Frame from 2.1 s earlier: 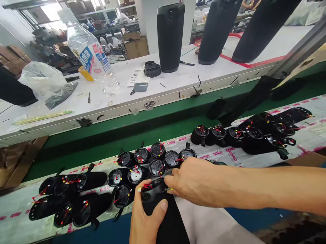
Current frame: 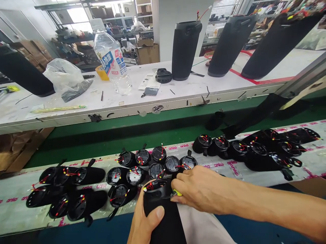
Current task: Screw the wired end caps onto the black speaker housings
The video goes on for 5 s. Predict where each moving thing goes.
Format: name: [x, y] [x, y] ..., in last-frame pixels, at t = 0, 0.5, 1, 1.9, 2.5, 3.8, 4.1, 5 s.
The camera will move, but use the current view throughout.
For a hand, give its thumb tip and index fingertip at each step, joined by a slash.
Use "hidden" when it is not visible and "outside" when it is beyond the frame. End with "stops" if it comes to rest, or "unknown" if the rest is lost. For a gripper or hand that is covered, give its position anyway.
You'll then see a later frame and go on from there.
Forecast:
yellow and black utility knife: [177, 192] [178, 196] [176, 199] [176, 195] [176, 200] [171, 197] [174, 191] [174, 198]
left hand: [160, 203]/[157, 181] [162, 202]/[154, 182] [165, 202]/[153, 185] [163, 203]/[155, 183] [167, 203]/[154, 186] [163, 201]/[154, 186] [160, 201]/[152, 185] [163, 203]/[150, 184]

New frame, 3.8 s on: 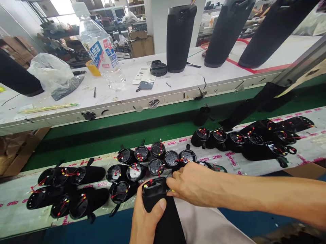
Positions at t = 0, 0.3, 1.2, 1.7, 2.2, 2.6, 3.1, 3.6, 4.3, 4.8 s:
yellow and black utility knife: [171, 191] [174, 185] [174, 192] [175, 190] [176, 192] [177, 193] [176, 185] [175, 192] [176, 193] [174, 194]
left hand: [163, 196]/[154, 181] [160, 196]/[152, 180] [163, 197]/[150, 180] [156, 199]/[157, 178] [161, 199]/[153, 175] [165, 198]/[153, 177] [162, 195]/[151, 176] [165, 196]/[148, 177] [166, 198]/[150, 178] [163, 195]/[147, 179]
right hand: [169, 197]/[176, 189] [168, 193]/[176, 188] [175, 194]/[179, 192] [169, 196]/[177, 190] [171, 198]/[179, 193] [173, 198]/[180, 192] [169, 193]/[176, 189] [170, 197]/[179, 193] [174, 195]/[179, 194] [173, 194]/[177, 195]

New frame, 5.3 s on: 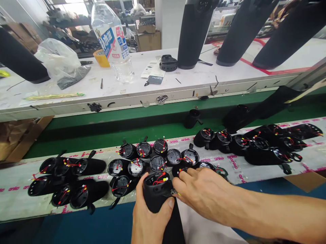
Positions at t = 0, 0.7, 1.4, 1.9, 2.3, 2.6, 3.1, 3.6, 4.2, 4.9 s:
yellow and black utility knife: [175, 192] [173, 191] [173, 188] [178, 189] [185, 184] [178, 193] [178, 194] [174, 194] [175, 195] [173, 192]
left hand: [166, 193]/[148, 174] [163, 193]/[146, 176] [163, 195]/[145, 177] [160, 193]/[153, 171] [154, 194]/[156, 173] [162, 197]/[151, 174] [165, 197]/[153, 175] [163, 194]/[147, 176] [165, 197]/[148, 176] [165, 193]/[148, 175]
right hand: [182, 189]/[182, 192] [187, 189]/[183, 194] [181, 187]/[181, 189] [172, 191]/[179, 186] [177, 190]/[179, 185] [171, 199]/[180, 193] [174, 198]/[181, 191] [174, 194]/[181, 191] [174, 195]/[182, 193] [182, 187]/[182, 191]

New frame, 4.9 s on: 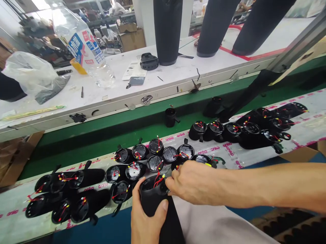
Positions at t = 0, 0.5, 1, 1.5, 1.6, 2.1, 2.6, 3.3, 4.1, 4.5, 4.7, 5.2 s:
black cylindrical speaker housing: [160, 210] [161, 211] [156, 213] [152, 212] [153, 212] [154, 214] [160, 208] [162, 208] [160, 214] stops
yellow and black utility knife: [170, 192] [173, 176] [165, 193] [162, 195] [163, 195] [162, 194] [171, 176] [174, 171] [173, 193] [174, 192] [174, 191] [171, 192]
left hand: [161, 195]/[145, 179] [148, 195]/[145, 177] [148, 196]/[139, 181] [149, 194]/[133, 188] [149, 194]/[132, 189] [142, 192]/[133, 188] [136, 194]/[127, 180] [151, 196]/[155, 176] [157, 200]/[150, 184] [158, 198]/[151, 183] [159, 196]/[151, 182] [158, 196]/[146, 184]
right hand: [178, 185]/[178, 190] [166, 182]/[168, 178] [163, 197]/[170, 196] [172, 198]/[173, 201] [174, 201]/[174, 205] [164, 198]/[168, 200] [160, 191]/[163, 180] [167, 179]/[167, 175] [180, 188]/[176, 192] [179, 187]/[178, 191] [183, 185]/[177, 190] [194, 192]/[179, 192]

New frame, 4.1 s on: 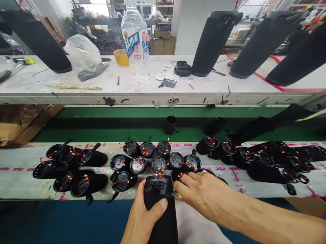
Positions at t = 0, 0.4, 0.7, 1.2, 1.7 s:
right hand: [184, 192]/[182, 194] [185, 191]/[183, 195] [188, 190]/[183, 193] [198, 202]/[182, 197] [180, 189]/[179, 194]

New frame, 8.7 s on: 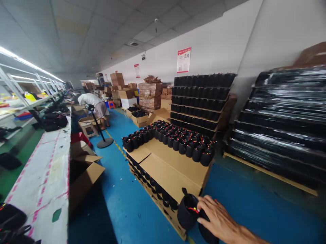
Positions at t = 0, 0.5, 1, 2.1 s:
black cylindrical speaker housing: hidden hidden [144, 148] [150, 138]
pair of black speaker housings: [198, 218] [173, 168] [159, 142] [155, 138]
right hand: [203, 218]/[197, 213] [176, 167]/[173, 165] [158, 141]/[159, 139] [155, 136]/[156, 135]

